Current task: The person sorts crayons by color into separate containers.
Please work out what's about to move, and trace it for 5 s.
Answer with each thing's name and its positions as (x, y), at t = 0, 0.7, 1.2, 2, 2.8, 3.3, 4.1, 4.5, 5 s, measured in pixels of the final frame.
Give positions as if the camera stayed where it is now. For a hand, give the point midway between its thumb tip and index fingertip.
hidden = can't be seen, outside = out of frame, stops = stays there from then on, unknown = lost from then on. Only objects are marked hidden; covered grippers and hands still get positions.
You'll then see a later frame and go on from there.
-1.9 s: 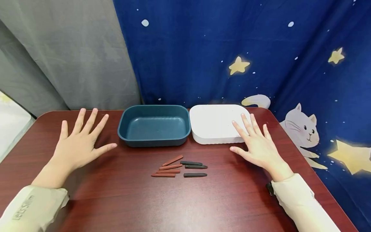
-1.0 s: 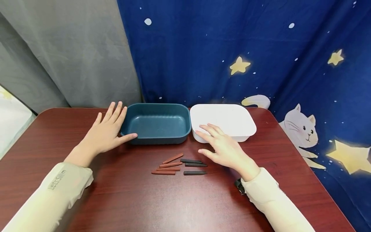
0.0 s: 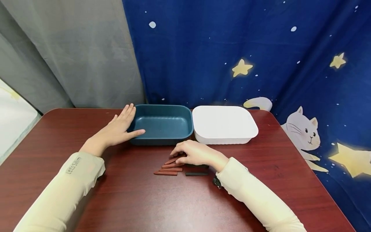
red-brown crayon: (173, 160) (175, 161) (175, 163) (173, 160) (169, 146) (165, 134) (165, 130) (165, 132) (165, 134)
right hand: (169, 160) (171, 162) (173, 163) (170, 161) (166, 147) (161, 135) (161, 131) (161, 133) (161, 128)

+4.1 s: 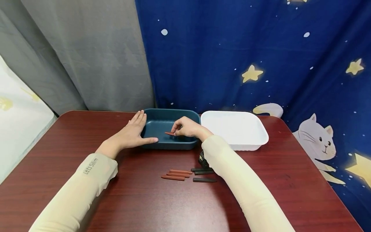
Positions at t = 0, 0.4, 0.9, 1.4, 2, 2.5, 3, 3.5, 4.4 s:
right hand: (170, 135) (170, 136) (170, 132) (174, 135) (171, 154) (170, 167) (172, 172) stops

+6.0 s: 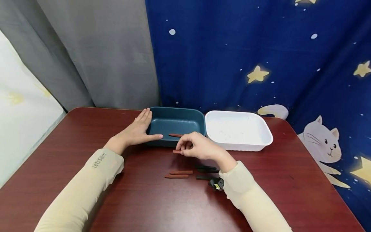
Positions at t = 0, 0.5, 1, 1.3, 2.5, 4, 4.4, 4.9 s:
red-brown crayon: (183, 151) (183, 144) (181, 137) (179, 133) stops
right hand: (175, 152) (176, 144) (175, 137) (172, 133) (171, 130) (171, 163) (174, 171) (176, 174)

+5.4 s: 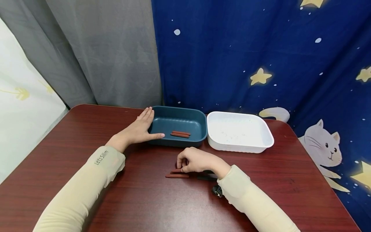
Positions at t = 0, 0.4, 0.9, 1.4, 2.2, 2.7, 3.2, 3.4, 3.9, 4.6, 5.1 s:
red-brown crayon: (181, 171) (181, 165) (178, 156) (177, 146) (176, 134) (177, 129) (180, 128) stops
right hand: (177, 171) (177, 165) (175, 156) (174, 146) (172, 134) (173, 129) (176, 128) (176, 129) (177, 126) (174, 150) (169, 172)

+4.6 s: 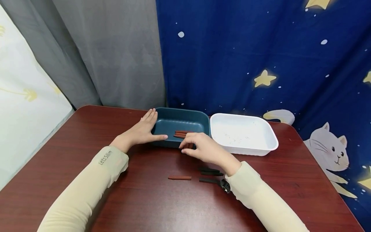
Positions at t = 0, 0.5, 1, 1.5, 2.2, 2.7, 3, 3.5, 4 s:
red-brown crayon: (180, 178) (180, 178) (179, 178) (179, 178) (181, 160) (184, 143) (182, 135) (183, 129) (183, 132)
right hand: (177, 152) (172, 174) (173, 179) (174, 179) (177, 160) (180, 143) (178, 136) (178, 130) (178, 131)

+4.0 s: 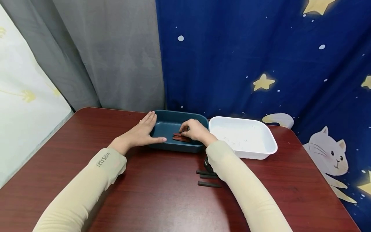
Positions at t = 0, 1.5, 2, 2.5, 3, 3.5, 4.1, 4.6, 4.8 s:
right hand: (177, 133) (241, 132) (256, 135) stops

